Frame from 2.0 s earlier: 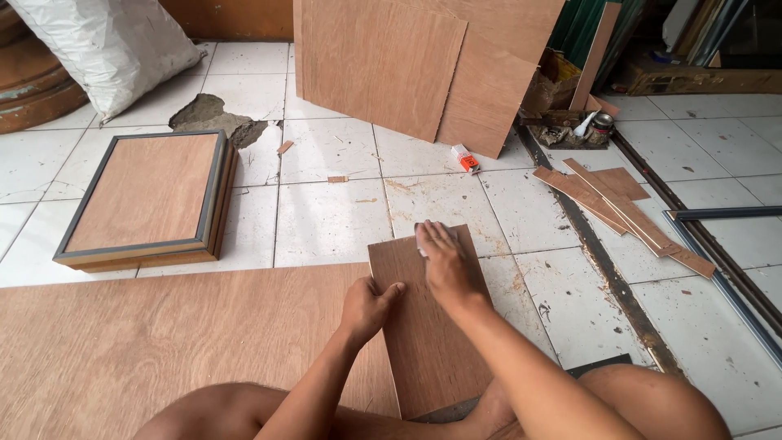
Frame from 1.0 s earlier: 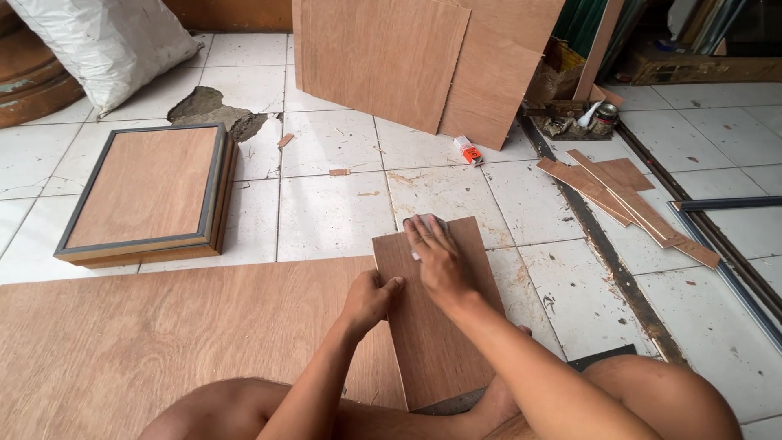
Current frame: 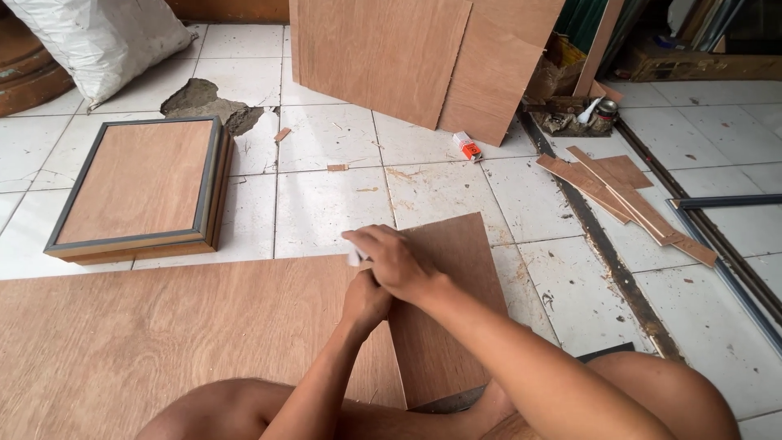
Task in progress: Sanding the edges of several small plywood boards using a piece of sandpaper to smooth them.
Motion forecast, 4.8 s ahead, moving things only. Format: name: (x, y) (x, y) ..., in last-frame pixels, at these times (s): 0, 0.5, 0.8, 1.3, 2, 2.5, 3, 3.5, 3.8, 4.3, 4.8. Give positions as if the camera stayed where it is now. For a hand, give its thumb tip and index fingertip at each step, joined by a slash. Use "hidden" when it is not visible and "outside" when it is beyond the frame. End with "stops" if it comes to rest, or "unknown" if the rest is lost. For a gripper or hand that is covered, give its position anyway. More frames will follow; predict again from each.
small rectangular plywood board: (441, 310) (443, 314) (441, 313) (446, 309) (442, 313) (442, 313) (444, 314) (444, 314) (442, 314) (445, 268) (463, 282)
small piece of sandpaper: (358, 253) (443, 230) (424, 232) (392, 245) (469, 226) (439, 236) (418, 243) (453, 230) (389, 246) (506, 209) (454, 216)
left hand: (397, 284)/(393, 293) (402, 285)/(393, 295) (401, 283)/(394, 294) (398, 282)/(395, 294) (406, 281)/(396, 294) (405, 285)/(396, 297) (404, 288)/(395, 301) (402, 290)/(392, 302) (397, 289)/(388, 304) (402, 255)/(402, 260) (398, 258)/(382, 237)
right hand: (363, 236)/(341, 236) (446, 225)/(429, 226) (426, 225)/(416, 225) (383, 255)/(364, 240) (467, 242)/(468, 207) (443, 249)/(427, 215) (418, 240)/(406, 222) (456, 231)/(442, 221) (395, 238)/(381, 241) (505, 227)/(507, 190) (463, 226)/(445, 220)

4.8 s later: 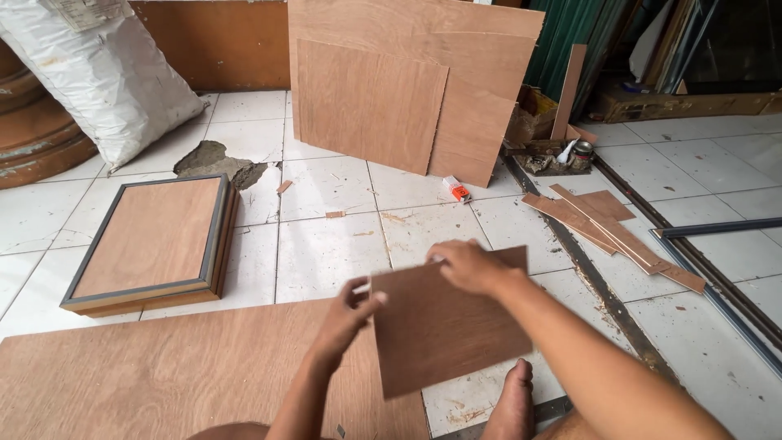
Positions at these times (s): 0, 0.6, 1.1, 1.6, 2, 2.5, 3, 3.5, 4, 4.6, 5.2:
small rectangular plywood board: (451, 319) (453, 352) (448, 352) (446, 361) (447, 358) (445, 357) (444, 355) (452, 356) stops
small piece of sandpaper: (439, 257) (422, 297) (454, 283) (462, 288) (483, 279) (456, 289) (420, 294) (425, 292) (406, 306) (412, 308) (488, 274)
left hand: (386, 299)/(372, 280) (405, 326)/(398, 335) (403, 326)/(400, 333) (403, 325)/(397, 331) (405, 327)/(399, 330) (402, 328)/(396, 337) (394, 324)/(387, 338) (399, 326)/(390, 345) stops
right hand: (448, 265)/(431, 260) (431, 297)/(410, 283) (460, 288)/(442, 279) (467, 295)/(450, 288) (486, 281)/(478, 280) (467, 291)/(447, 285) (431, 299)/(404, 290) (429, 294)/(412, 288) (407, 308)/(390, 308) (420, 306)/(392, 294) (484, 284)/(483, 278)

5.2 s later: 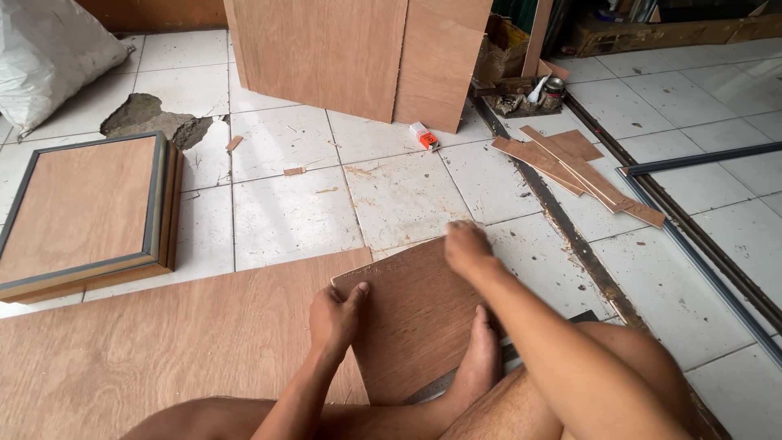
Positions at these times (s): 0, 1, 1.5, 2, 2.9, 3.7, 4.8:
small rectangular plywood board: (422, 318) (425, 317) (422, 318) (423, 321) (434, 321) (423, 270) (397, 303)
small piece of sandpaper: (457, 230) (365, 288) (369, 280) (385, 265) (351, 286) (488, 178) (341, 229)
left hand: (366, 291)/(358, 313) (358, 297)/(354, 310) (364, 308)/(354, 311) (363, 304)/(354, 312) (361, 303)/(358, 316) (351, 285)/(340, 283) (355, 273)/(348, 277)
right hand: (453, 240)/(452, 234) (373, 281)/(349, 264) (369, 275)/(351, 268) (394, 263)/(369, 260) (357, 285)/(336, 286) (487, 186)/(479, 177) (348, 235)/(329, 205)

